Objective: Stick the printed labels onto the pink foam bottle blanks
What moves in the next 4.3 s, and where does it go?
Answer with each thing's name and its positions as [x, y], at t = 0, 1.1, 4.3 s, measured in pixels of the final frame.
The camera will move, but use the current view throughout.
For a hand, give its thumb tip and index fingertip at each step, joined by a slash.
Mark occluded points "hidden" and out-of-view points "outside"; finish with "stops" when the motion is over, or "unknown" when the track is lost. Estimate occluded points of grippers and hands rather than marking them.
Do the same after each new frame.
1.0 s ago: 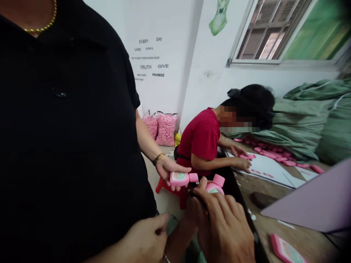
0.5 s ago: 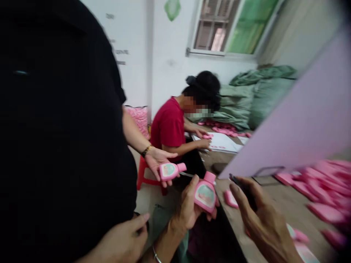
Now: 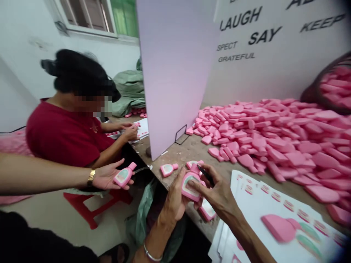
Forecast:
black tweezers: [206, 174] [294, 215] [293, 219]
pink bottle blank: [191, 186] [253, 233] [222, 199]
pink bottle blank: [280, 228] [280, 228] [283, 238]
left hand: [185, 168]/[192, 166] [257, 216]/[279, 234] [288, 249]/[274, 224]
right hand: [189, 180]/[195, 166] [294, 219]/[264, 214] [278, 212]/[280, 216]

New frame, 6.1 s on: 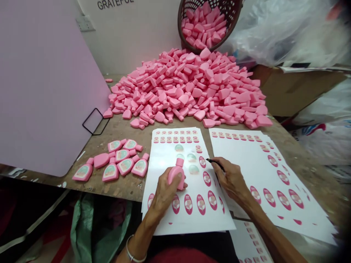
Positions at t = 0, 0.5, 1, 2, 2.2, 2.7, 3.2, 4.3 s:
black tweezers: [214, 163] [204, 165] [203, 168] [209, 161] [207, 169] [205, 172] [201, 171] [194, 157]
pink bottle blank: [177, 176] [188, 168] [187, 168] [178, 172] [178, 176] [177, 176] [174, 175] [171, 187]
pale green printed label: [194, 169] [194, 169] [194, 169] [197, 164] [188, 171] [182, 175] [177, 174] [172, 185]
left hand: [181, 171]/[182, 172] [191, 165]/[192, 167] [189, 165]/[190, 165] [174, 160]/[188, 166] [173, 161]/[190, 164] [173, 161]/[190, 165] [170, 161]/[189, 164] [188, 186]/[189, 176]
right hand: [212, 164]/[209, 161] [203, 165]/[202, 165] [199, 167]/[203, 167] [204, 163]/[204, 160] [195, 168]/[194, 163] [191, 170]/[189, 165] [188, 169]/[188, 165] [179, 166]/[184, 150]

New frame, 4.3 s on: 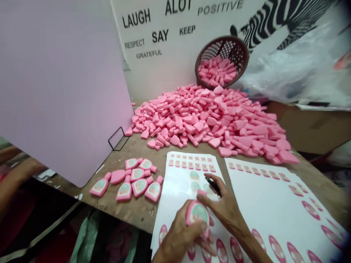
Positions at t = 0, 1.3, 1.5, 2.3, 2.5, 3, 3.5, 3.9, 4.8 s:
black tweezers: [214, 186] [213, 207] [209, 182] [208, 185] [208, 185] [208, 184] [206, 183] [219, 181] [213, 193]
pink bottle blank: [198, 217] [73, 223] [73, 223] [73, 223] [73, 223] [73, 223] [73, 223] hidden hidden
pink bottle blank: hidden hidden [190, 197] [189, 192] [188, 191] [188, 192] [188, 191] [186, 189] [191, 193]
pale green printed label: [199, 215] [71, 223] [71, 223] [71, 223] [71, 223] [71, 223] [71, 223] hidden hidden
pale green printed label: [195, 187] [195, 187] [195, 187] [195, 187] [195, 187] [195, 187] [195, 187] [203, 180] [193, 194]
right hand: [197, 194]/[202, 177] [213, 224]/[204, 209] [206, 181]/[207, 182] [205, 183]/[205, 184] [204, 184]/[205, 186] [204, 183]/[205, 185] [199, 183]/[204, 183] [208, 180]/[210, 179] [199, 190]/[196, 186]

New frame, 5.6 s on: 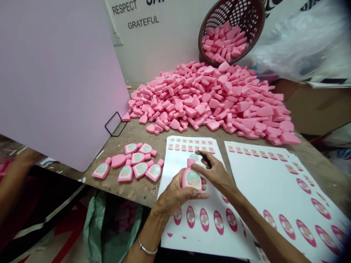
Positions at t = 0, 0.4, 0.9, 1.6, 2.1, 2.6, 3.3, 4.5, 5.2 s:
black tweezers: [205, 161] [239, 137] [239, 125] [227, 160] [206, 155] [206, 156] [204, 154] [201, 152] [205, 149]
pink bottle blank: [191, 179] [140, 169] [140, 165] [141, 159] stops
pink bottle blank: hidden hidden [227, 121] [186, 178] [189, 159] stops
pale green printed label: [192, 179] hidden hidden [142, 158] stops
left hand: [201, 190]/[200, 172] [156, 157]/[158, 161] unknown
right hand: [193, 163]/[196, 150] [230, 136]/[233, 136] [232, 127]/[233, 125] [223, 157]/[222, 159] [203, 154]/[203, 155] [201, 155]/[203, 158] [200, 154]/[203, 155] [199, 153]/[201, 152] [207, 149]/[203, 148]

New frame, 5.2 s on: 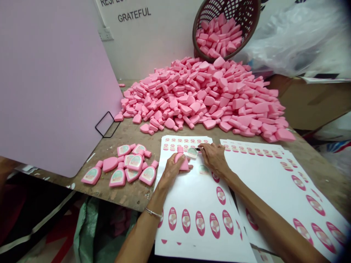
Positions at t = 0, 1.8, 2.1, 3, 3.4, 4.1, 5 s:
black tweezers: [200, 149] hidden [214, 169] [202, 180] [199, 181] [197, 179] [188, 175]
pink bottle blank: [182, 161] hidden [137, 177] [184, 181] [183, 181] [181, 181] [178, 179]
pale green printed label: [192, 153] hidden [188, 170] [187, 182] [185, 183] [182, 182] [179, 180]

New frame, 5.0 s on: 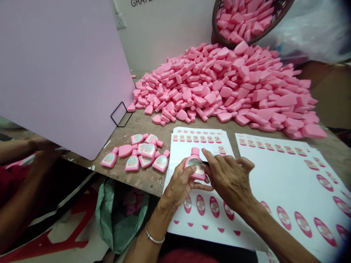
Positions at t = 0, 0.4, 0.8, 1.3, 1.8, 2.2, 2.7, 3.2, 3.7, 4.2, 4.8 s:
black tweezers: [205, 163] [210, 154] [213, 152] [212, 160] [211, 161] [207, 160] [216, 144] [210, 116] [241, 154] [231, 157] [228, 158]
pink bottle blank: [195, 167] [194, 169] [198, 175] [198, 170] [199, 175] [198, 173] [182, 176] [126, 147] hidden hidden hidden
pink bottle blank: hidden hidden hidden hidden hidden hidden hidden [201, 112] [201, 171] [210, 162] [209, 159]
pale green printed label: [196, 167] [195, 169] [199, 175] [199, 171] [200, 175] [199, 173] [182, 176] hidden hidden hidden hidden
left hand: [198, 166]/[200, 164] [196, 168]/[199, 168] [205, 182]/[206, 169] [186, 158]/[205, 163] [188, 160]/[205, 165] [182, 159]/[204, 161] [187, 169]/[190, 174] [145, 147]/[138, 141] [210, 167]/[210, 170] [218, 156]/[212, 159] [217, 153]/[213, 156]
right hand: [209, 164]/[203, 149] [221, 161]/[212, 144] [200, 154]/[201, 147] [196, 178]/[202, 150] [198, 164]/[202, 157] [192, 174]/[199, 153] [206, 142]/[206, 142] [207, 119]/[208, 118] [231, 157]/[226, 150] [228, 156]/[227, 158] [224, 156]/[224, 158]

